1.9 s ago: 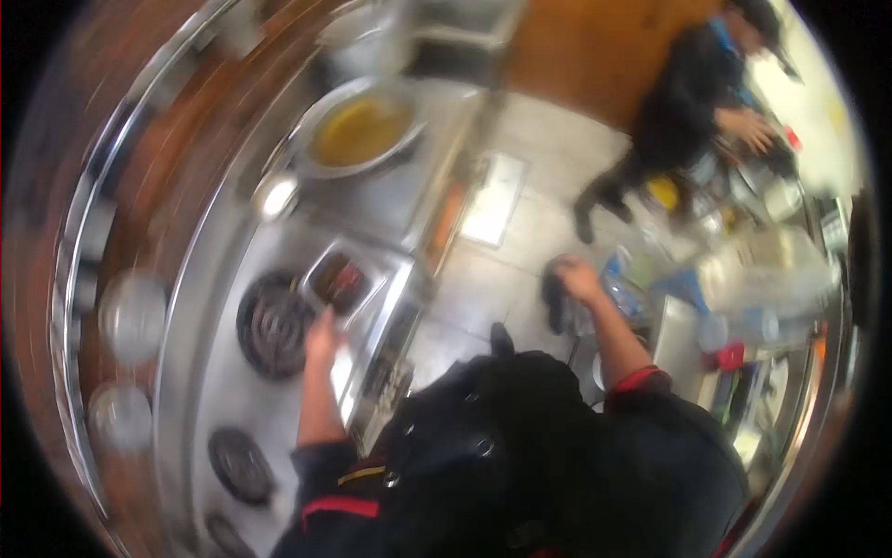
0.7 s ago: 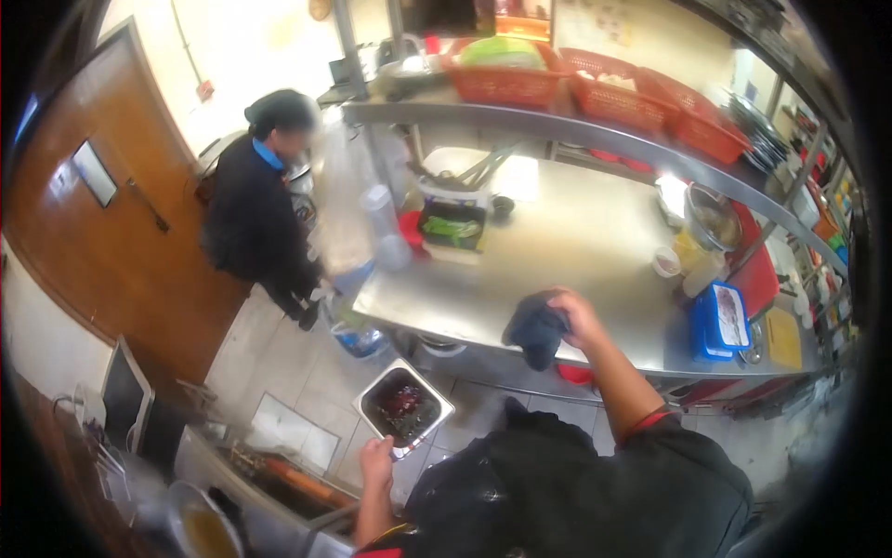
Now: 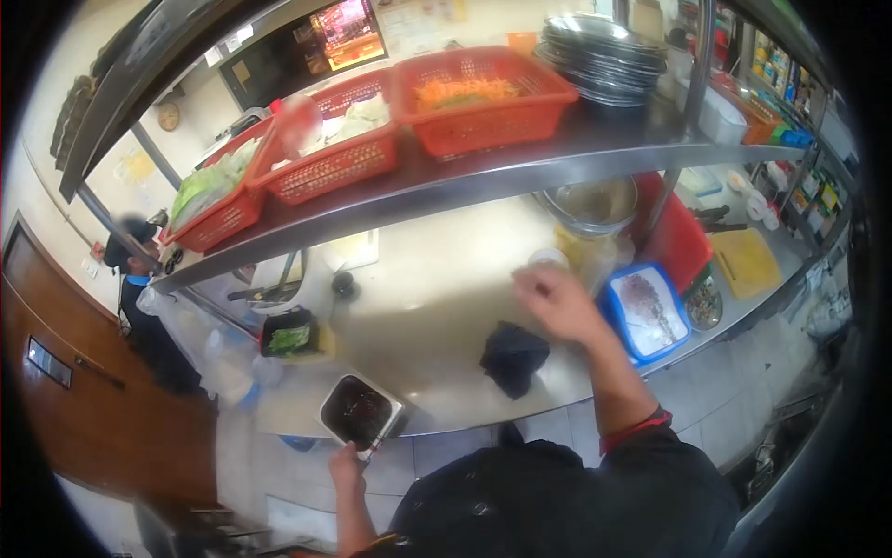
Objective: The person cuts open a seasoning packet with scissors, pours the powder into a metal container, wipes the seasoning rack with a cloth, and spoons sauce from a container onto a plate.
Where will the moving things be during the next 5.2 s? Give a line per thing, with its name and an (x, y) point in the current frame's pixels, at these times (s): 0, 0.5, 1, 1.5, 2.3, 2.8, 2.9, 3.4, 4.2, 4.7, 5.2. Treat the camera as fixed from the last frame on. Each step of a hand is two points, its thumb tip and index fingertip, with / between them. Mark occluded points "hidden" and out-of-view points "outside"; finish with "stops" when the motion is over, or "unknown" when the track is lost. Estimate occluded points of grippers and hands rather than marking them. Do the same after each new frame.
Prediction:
square metal sauce container: (360, 414) (347, 381) stops
dark cloth: (513, 359) (513, 359) (513, 359) (513, 359) (513, 359) (513, 359) (513, 359) (513, 359) (513, 359) (529, 348) (539, 360)
round metal plate: (602, 38) (602, 38) (584, 27) (496, 9) (418, 343) (422, 343) (424, 344) (432, 344) (436, 345) (439, 364) (439, 364)
metal spoon: hidden hidden hidden hidden hidden hidden hidden hidden hidden (284, 414) (315, 409)
left hand: (350, 444)/(353, 448) (343, 410)/(348, 419) (342, 411)/(343, 425) (341, 411)/(348, 424) (295, 407)/(294, 406) (136, 281)/(135, 276) (140, 229)/(141, 224) (188, 204)/(196, 199) (125, 228)/(121, 215) (288, 421)/(293, 426) (322, 412)/(325, 420)
right hand: (521, 298)/(520, 287) (614, 4)/(627, 11) (592, 6)/(600, 6) outside (429, 371)/(431, 369) (427, 379)/(429, 370) (429, 378)/(432, 370) (416, 388)/(422, 385) (452, 341)/(453, 335) (479, 356)/(486, 334) (517, 362)/(526, 343)

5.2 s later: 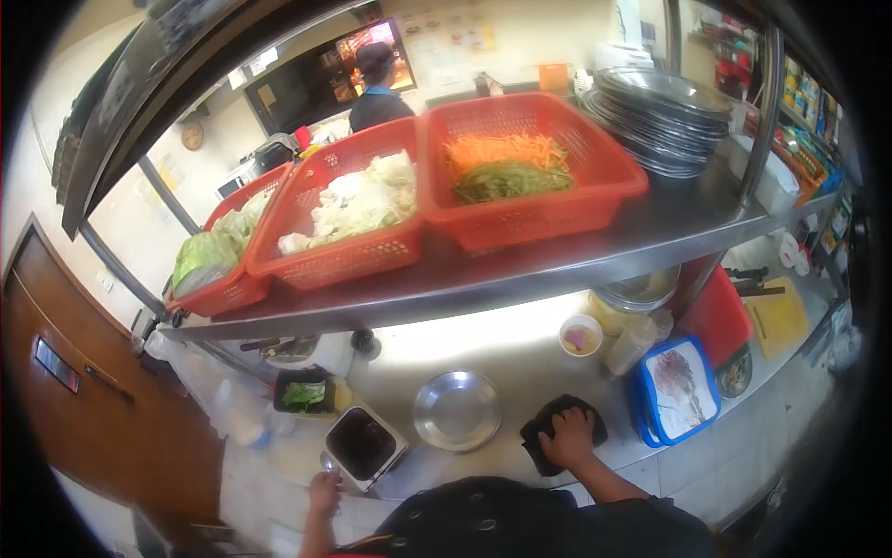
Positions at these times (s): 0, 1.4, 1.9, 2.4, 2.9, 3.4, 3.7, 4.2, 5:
square metal sauce container: (365, 445) (394, 417) (429, 395) (429, 392) (420, 396) (424, 395) (418, 397) (420, 386) (426, 404)
dark cloth: (560, 434) (523, 456) stops
metal spoon: (328, 466) hidden (386, 404) (420, 397) (408, 376) (425, 389) (427, 391) (409, 373) (416, 393)
left hand: (334, 470)/(337, 475) (360, 430)/(359, 417) (372, 416)/(372, 409) (389, 408)/(387, 400) (391, 400)/(394, 391) (407, 410)/(414, 403) (405, 404)/(410, 390) (401, 395)/(402, 383) (399, 413)/(402, 403)
right hand: (538, 438)/(549, 418) (444, 432)/(450, 429) (467, 402)/(462, 389) (471, 400)/(466, 391) (461, 405)/(454, 395) (470, 400)/(466, 395) (469, 399)/(466, 397) (462, 397)/(460, 394) (464, 416)/(472, 415)

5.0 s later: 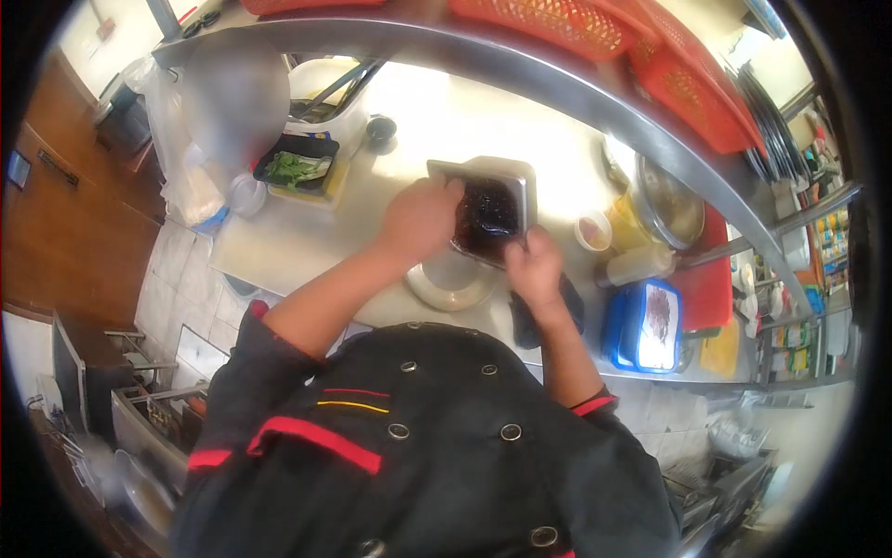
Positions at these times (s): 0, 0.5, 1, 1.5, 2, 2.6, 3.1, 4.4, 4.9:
square metal sauce container: (485, 212) (484, 211) (470, 211) (461, 212) (461, 215) (466, 219) (468, 211) (463, 209) (453, 201)
metal spoon: (477, 196) (473, 212) (479, 234) (464, 240) hidden hidden hidden (440, 242) (441, 213)
left hand: (445, 211)/(449, 202) (446, 226)/(456, 209) (455, 260)/(469, 240) (449, 260)/(455, 247) (425, 234)/(435, 222) (426, 267)/(430, 259) (435, 265)/(439, 257) (423, 252)/(432, 236) (419, 245)/(424, 232)
right hand: (512, 243)/(521, 245) (515, 242)/(521, 244) (504, 243)/(514, 248) (491, 249)/(496, 250) (483, 255)/(491, 256) (487, 260)/(492, 259) (495, 253)/(500, 250) (495, 248)/(503, 254) (484, 240)/(493, 244)

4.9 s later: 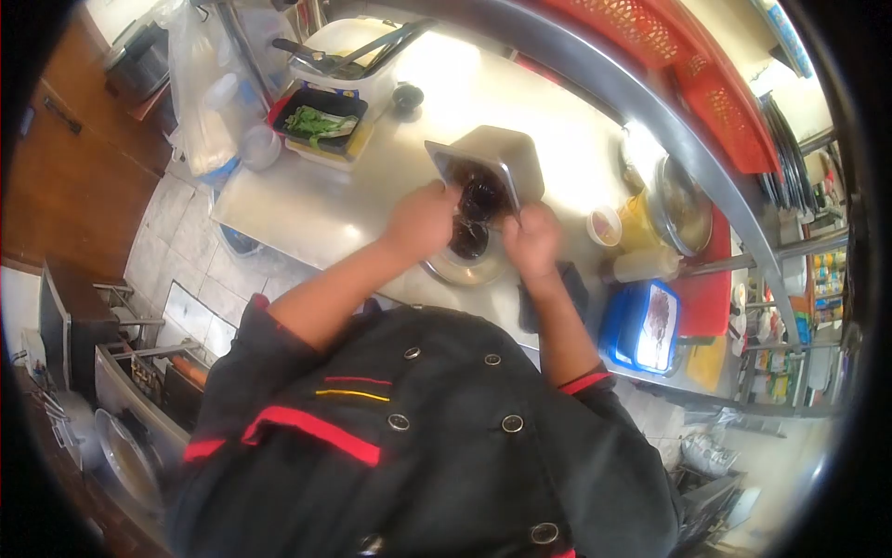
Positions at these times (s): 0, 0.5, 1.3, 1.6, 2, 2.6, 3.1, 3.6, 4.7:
square metal sauce container: (485, 174) (486, 174) (493, 183) (488, 179) (491, 178) (497, 174) (499, 174) (493, 175) (510, 174)
metal spoon: (471, 186) (465, 201) (457, 226) (468, 218) (469, 233) (458, 221) (459, 223) (456, 229) (440, 224)
left hand: (445, 214)/(451, 202) (447, 210)/(458, 197) (440, 251)/(447, 239) (444, 245)/(454, 232) (443, 257)/(453, 242) (436, 244)/(448, 230) (435, 244)/(448, 229) (428, 253)/(441, 237) (403, 227)/(411, 220)
right hand: (511, 217)/(519, 223) (512, 220)/(521, 226) (514, 228)/(523, 234) (512, 225)/(520, 229) (515, 223)/(522, 229) (521, 219)/(527, 223) (524, 219)/(531, 220) (520, 221)/(527, 226) (538, 213)/(548, 222)

